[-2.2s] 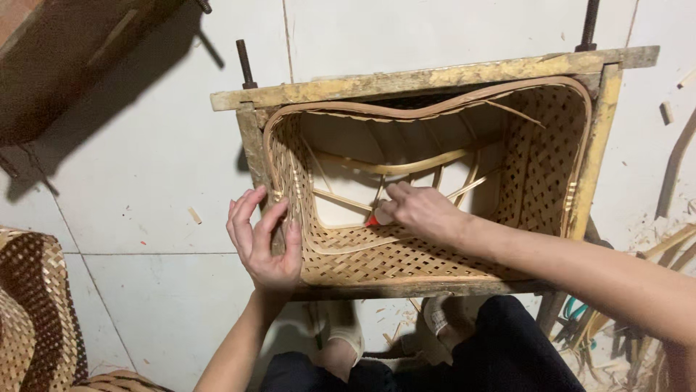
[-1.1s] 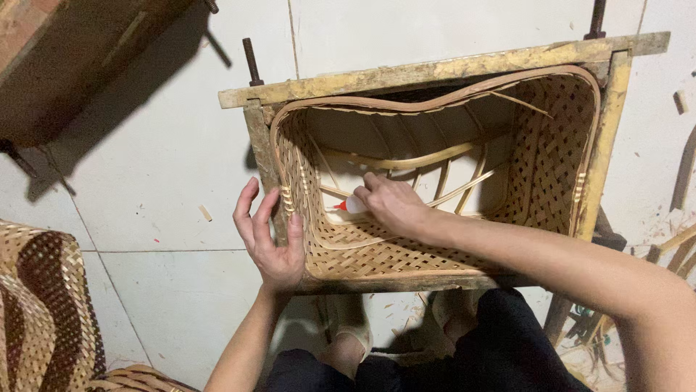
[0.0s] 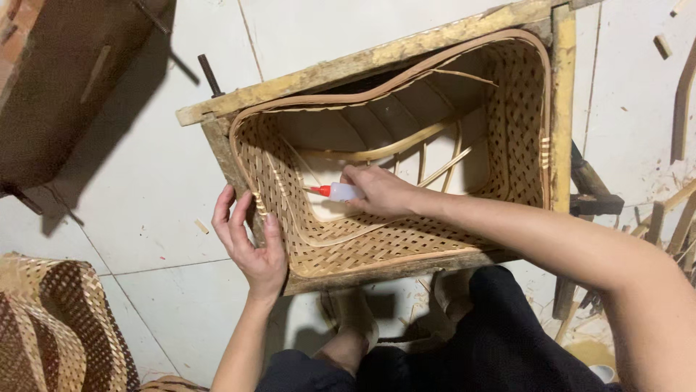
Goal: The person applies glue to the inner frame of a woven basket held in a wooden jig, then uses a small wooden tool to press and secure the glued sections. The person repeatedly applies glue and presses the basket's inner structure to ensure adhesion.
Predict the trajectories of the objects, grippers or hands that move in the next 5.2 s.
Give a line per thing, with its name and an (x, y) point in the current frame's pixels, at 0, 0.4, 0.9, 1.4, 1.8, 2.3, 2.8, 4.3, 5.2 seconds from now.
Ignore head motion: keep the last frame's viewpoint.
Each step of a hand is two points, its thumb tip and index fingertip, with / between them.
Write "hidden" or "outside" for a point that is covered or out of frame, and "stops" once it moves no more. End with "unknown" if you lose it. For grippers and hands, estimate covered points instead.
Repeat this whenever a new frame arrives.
white glue bottle with red cap: (340, 192) (331, 191) (324, 188) (312, 175) (304, 167) (347, 124) (338, 114) (417, 107) (441, 107)
right hand: (343, 208)/(347, 188) (337, 203)/(343, 190) (329, 200)/(338, 192) (311, 186)/(322, 180) (306, 175)/(319, 183) (359, 140)/(385, 153) (357, 138)/(358, 127) (426, 120)/(440, 124) (444, 117)/(455, 119)

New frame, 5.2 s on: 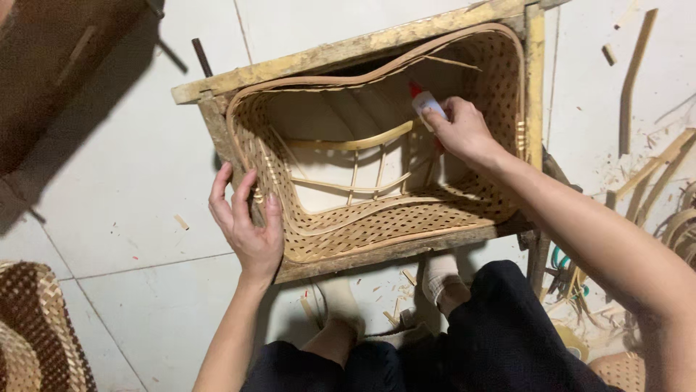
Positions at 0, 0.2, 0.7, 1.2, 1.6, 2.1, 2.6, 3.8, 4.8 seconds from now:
white glue bottle with red cap: (426, 106) (431, 101) (431, 100) (450, 132) (449, 132) (449, 129) (429, 139) hidden (562, 48)
left hand: (272, 196)/(254, 174) (272, 195)/(255, 173) (273, 194)/(255, 172) (273, 197)/(255, 175) (274, 197)/(257, 176) (274, 198)/(258, 176) (272, 195)/(257, 175) (268, 196)/(253, 175) (253, 188)/(223, 164)
right hand: (430, 113)/(439, 117) (432, 102)/(438, 114) (431, 104)/(438, 115) (452, 133)/(451, 143) (453, 132)/(450, 143) (452, 127)/(443, 137) (432, 126)/(418, 122) (455, 124)/(431, 115) (551, 73)/(567, 53)

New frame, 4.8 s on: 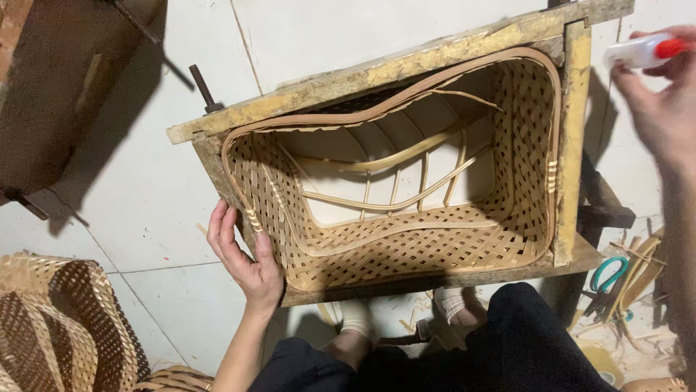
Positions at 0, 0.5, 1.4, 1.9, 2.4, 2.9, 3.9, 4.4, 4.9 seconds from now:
white glue bottle with red cap: (644, 51) (604, 73) (597, 78) (593, 77) (588, 66) stops
knife with round wooden handle: (590, 180) (590, 180) (590, 180) (590, 180) (590, 180) (590, 180) (590, 180) (590, 180) (603, 158)
thin curved bamboo strip: (391, 207) (391, 207) (391, 207) (391, 207) (391, 207) (369, 207) (323, 195) (638, 157) (664, 170)
left hand: (263, 233)/(231, 209) (260, 234)/(230, 211) (260, 234)/(231, 211) (259, 236)/(229, 213) (271, 230)/(252, 210) (299, 210)/(306, 191) (257, 187)/(250, 167) (284, 219)/(287, 210) (316, 215)/(294, 199)
right hand: (625, 76)/(651, 51) (576, 85)/(613, 66) (623, 118)/(625, 92) (622, 120)/(623, 94) (628, 123)/(639, 94) (407, 222)/(388, 206) (324, 234)/(273, 212) outside (597, 177)/(618, 169)

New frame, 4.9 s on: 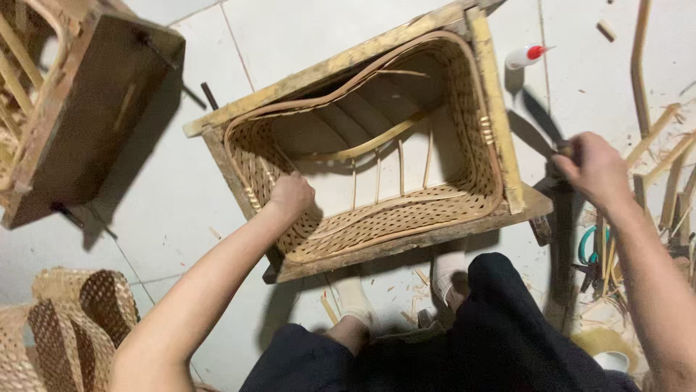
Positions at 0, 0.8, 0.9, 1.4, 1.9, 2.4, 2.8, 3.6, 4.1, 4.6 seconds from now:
knife with round wooden handle: (557, 138) (336, 213) (328, 212) (325, 218) (321, 222) (321, 201) (315, 205) (320, 220) (278, 222) (298, 217)
left hand: (313, 210)/(294, 197) (309, 185)/(305, 181) (310, 186)/(308, 180) (313, 199)/(307, 170) (310, 188)/(305, 183) (301, 177)/(302, 177) (293, 193)/(299, 186) (285, 217)/(297, 173) (302, 218)/(305, 203) (309, 216)/(324, 209)
right hand: (558, 157)/(576, 149) (337, 216)/(339, 207) (325, 214)/(329, 208) (327, 214)/(324, 224) (318, 224)/(327, 231) (323, 197)/(321, 206) (314, 205)/(317, 214) (306, 216)/(309, 220) (314, 189)/(320, 190) (335, 223)/(331, 212)

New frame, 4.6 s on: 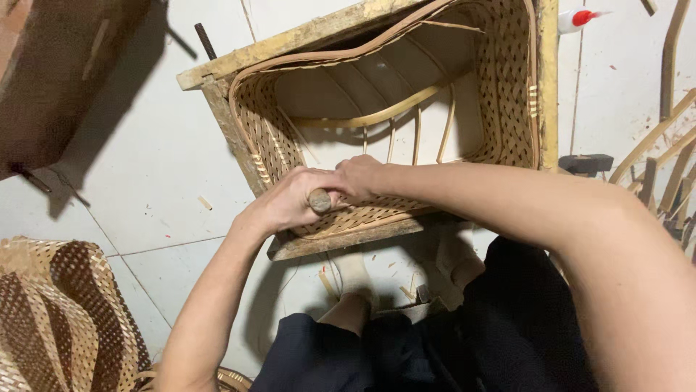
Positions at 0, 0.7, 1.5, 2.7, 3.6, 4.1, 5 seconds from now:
knife with round wooden handle: (320, 201) (316, 204) (313, 180) stops
left hand: (334, 200)/(351, 193) (340, 189)/(345, 190) (348, 182)/(353, 178) (330, 154)/(337, 146) stops
right hand: (347, 204)/(341, 191) (317, 209)/(302, 200) (345, 187)/(353, 188) (306, 200)/(296, 198) (307, 201)/(296, 198) (307, 200)/(295, 200) (313, 192)/(298, 191)

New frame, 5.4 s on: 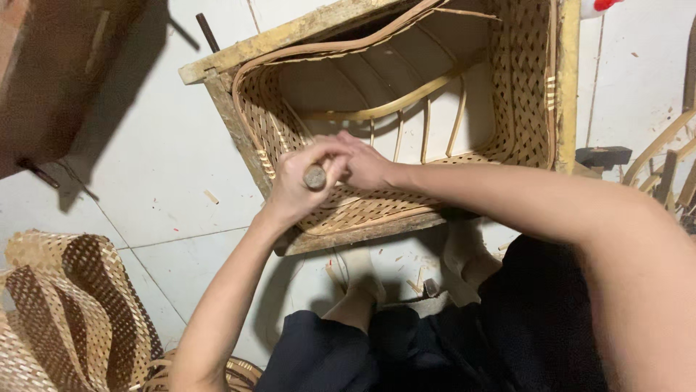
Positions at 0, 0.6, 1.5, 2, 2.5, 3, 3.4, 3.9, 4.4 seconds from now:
knife with round wooden handle: (314, 179) (330, 182) (297, 169) (291, 179) (319, 177) (302, 183) (297, 178) (301, 183) (300, 185)
left hand: (349, 164)/(353, 158) (361, 190)/(358, 177) (328, 163)/(317, 153) (321, 164)/(310, 175) (351, 168)/(331, 169) (335, 170)/(321, 174) (329, 165)/(315, 186) (325, 155)/(317, 181) (324, 157)/(317, 182)
right hand: (327, 180)/(315, 166) (330, 179)/(322, 166) (313, 182)/(293, 164) (307, 179)/(294, 168) (320, 187)/(322, 175) (313, 178)/(305, 169) (330, 172)/(318, 155) (338, 194)/(323, 186) (332, 190)/(324, 184)

